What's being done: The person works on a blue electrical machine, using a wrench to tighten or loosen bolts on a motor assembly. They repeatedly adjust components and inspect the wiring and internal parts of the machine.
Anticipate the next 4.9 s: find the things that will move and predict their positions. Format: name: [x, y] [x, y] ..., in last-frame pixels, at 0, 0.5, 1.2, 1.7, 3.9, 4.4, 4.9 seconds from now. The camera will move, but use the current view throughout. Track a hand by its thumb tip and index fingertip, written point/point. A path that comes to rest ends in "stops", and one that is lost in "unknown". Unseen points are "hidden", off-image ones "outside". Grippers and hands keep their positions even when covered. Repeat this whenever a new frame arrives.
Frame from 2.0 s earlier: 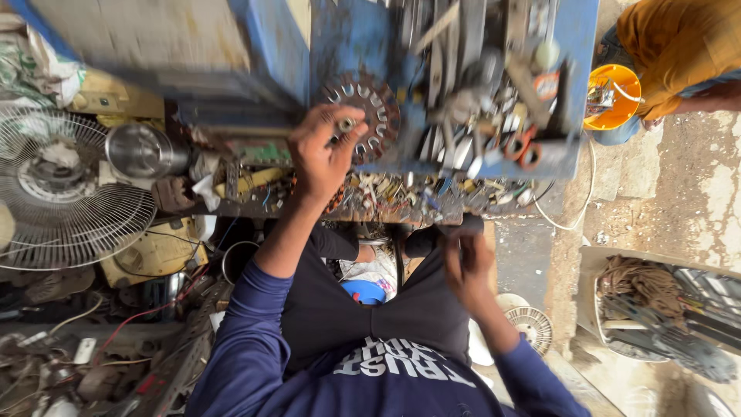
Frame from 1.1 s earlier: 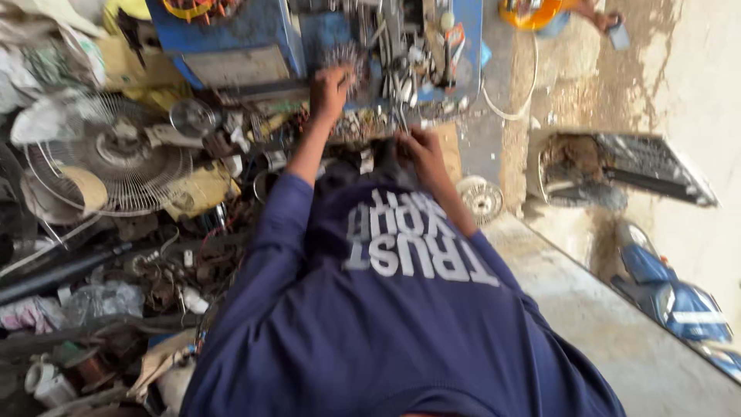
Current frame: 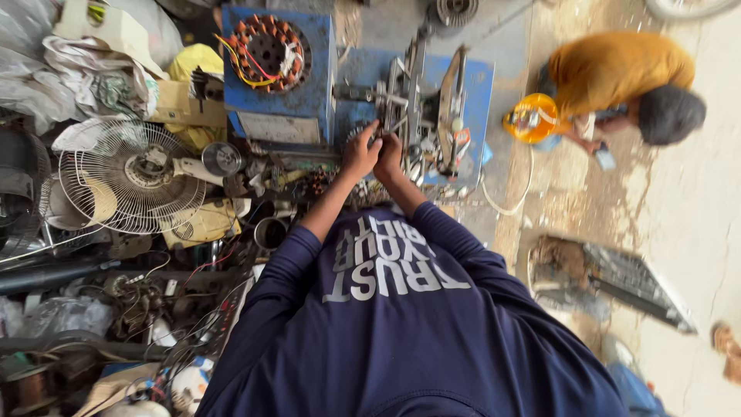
round slotted metal stator core: [360, 140] [358, 139] [355, 137] [356, 127] [345, 148] [369, 150] [357, 156]
small steel wrench: hidden hidden [440, 136] hidden hidden hidden [470, 161]
left hand: [379, 141]/[376, 121] [387, 106]/[385, 104] [378, 107]/[368, 108] [382, 122]/[380, 113] [354, 163]/[348, 147] [366, 172]/[364, 152] [358, 157]/[352, 156]
right hand: [389, 126]/[379, 130] [392, 118]/[392, 133] [441, 148]/[437, 139] [386, 135]/[378, 136] unknown

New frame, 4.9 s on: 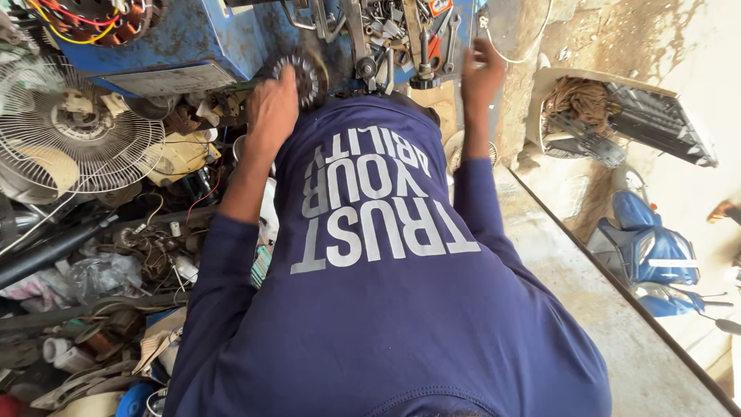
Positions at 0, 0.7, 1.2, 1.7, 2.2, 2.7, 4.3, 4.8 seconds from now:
round slotted metal stator core: [295, 79] [391, 24] [422, 14] [387, 27] [387, 18] outside outside hidden
left hand: [296, 80]/[288, 80] [348, 118]/[346, 104] [352, 68]/[334, 31] [348, 60]/[341, 26] [348, 61]/[348, 32] [350, 62]/[348, 37] unknown
right hand: [467, 50]/[473, 43] [379, 59]/[369, 53] [415, 44]/[408, 49] [387, 49]/[382, 51] [380, 32]/[374, 37] [379, 9]/[381, 25] [442, 60]/[432, 60] [411, 49]/[415, 38]

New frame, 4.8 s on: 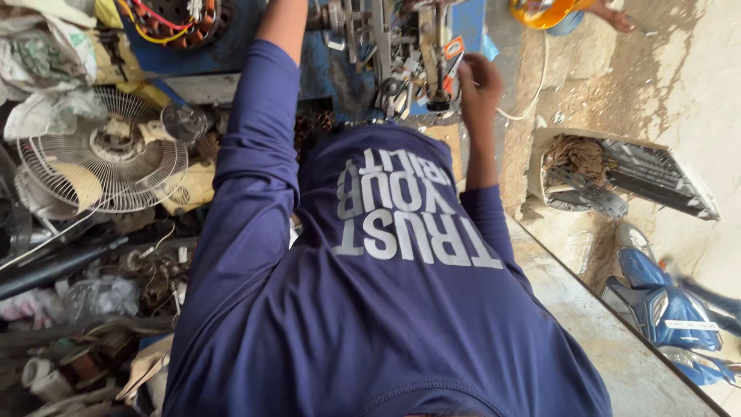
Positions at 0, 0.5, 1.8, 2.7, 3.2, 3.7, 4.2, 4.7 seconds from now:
short steel sleeve: hidden hidden hidden [365, 104] [386, 71] stops
long thin steel bolt: hidden hidden hidden hidden [332, 120] [330, 124] [316, 134] [315, 137]
right hand: [461, 66]/[464, 58] [433, 27]/[429, 26] [447, 38]/[449, 35] [435, 29]/[432, 34] [443, 56]/[442, 51] [435, 86]/[428, 50] [434, 73]/[426, 47] [424, 71]/[416, 48]

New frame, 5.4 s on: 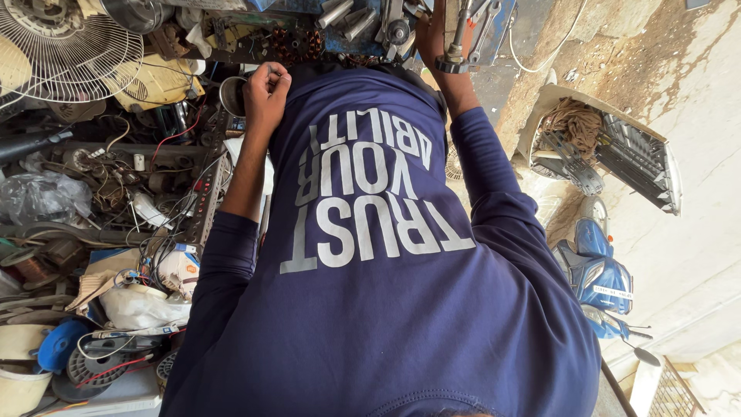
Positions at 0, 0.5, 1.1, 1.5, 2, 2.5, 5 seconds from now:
long thin steel bolt: [273, 75] [271, 78] [271, 82] [272, 78] [317, 15] outside hidden
left hand: [287, 77]/[286, 74] [285, 78]/[284, 76] [285, 78]/[285, 77] [287, 79]/[285, 78] [382, 21]/outside outside outside
right hand: [426, 16]/outside [422, 11]/outside [415, 16]/outside [420, 27]/outside outside outside outside

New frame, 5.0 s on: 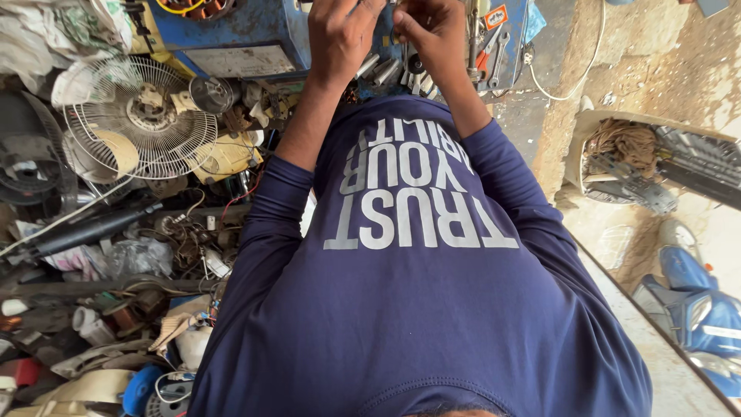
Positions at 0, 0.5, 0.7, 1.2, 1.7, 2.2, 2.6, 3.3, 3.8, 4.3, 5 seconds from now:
long thin steel bolt: hidden hidden [346, 18] [341, 21] [337, 23] [333, 26] [352, 20] [393, 8] [394, 6] [395, 5] [392, 16]
left hand: [380, 3]/outside [408, 25]/outside [426, 24]/[431, 7] [388, 50]/[395, 20] [412, 45]/[416, 25] [404, 31]/[401, 45] [380, 3]/[380, 6] [391, 3]/outside outside [384, 9]/[380, 5] [385, 7]/[387, 2]
right hand: [400, 12]/[400, 14] [424, 3]/outside [467, 7]/[471, 9] [404, 45]/[406, 33] [437, 16]/[438, 19] [429, 19]/[436, 24] [398, 23]/[396, 24] [410, 11]/[409, 31] [406, 8]/[405, 29] outside/[420, 23] [426, 10]/[411, 17]

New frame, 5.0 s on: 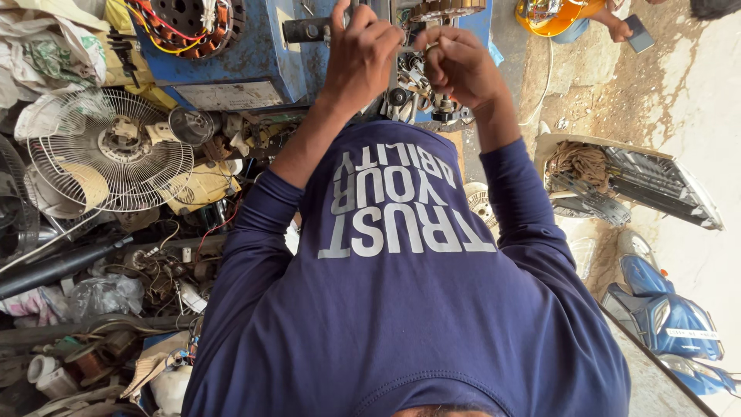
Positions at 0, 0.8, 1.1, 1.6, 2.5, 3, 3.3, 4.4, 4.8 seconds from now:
left hand: [400, 42]/[401, 37] [395, 44]/[403, 42] [388, 45]/[403, 44] [387, 49]/[399, 50] [394, 52]/[394, 52] [399, 48]/[396, 44] [415, 50]/[411, 36] [412, 44]/[401, 47] [399, 49]/[388, 42]
right hand: [439, 43]/[425, 50] [411, 110]/[415, 39] [414, 107]/[409, 55] [415, 105]/[402, 67] [446, 56]/[458, 39] [434, 51]/[415, 45] [439, 46]/[425, 65] [421, 60]/[417, 77] [430, 49]/[435, 73]

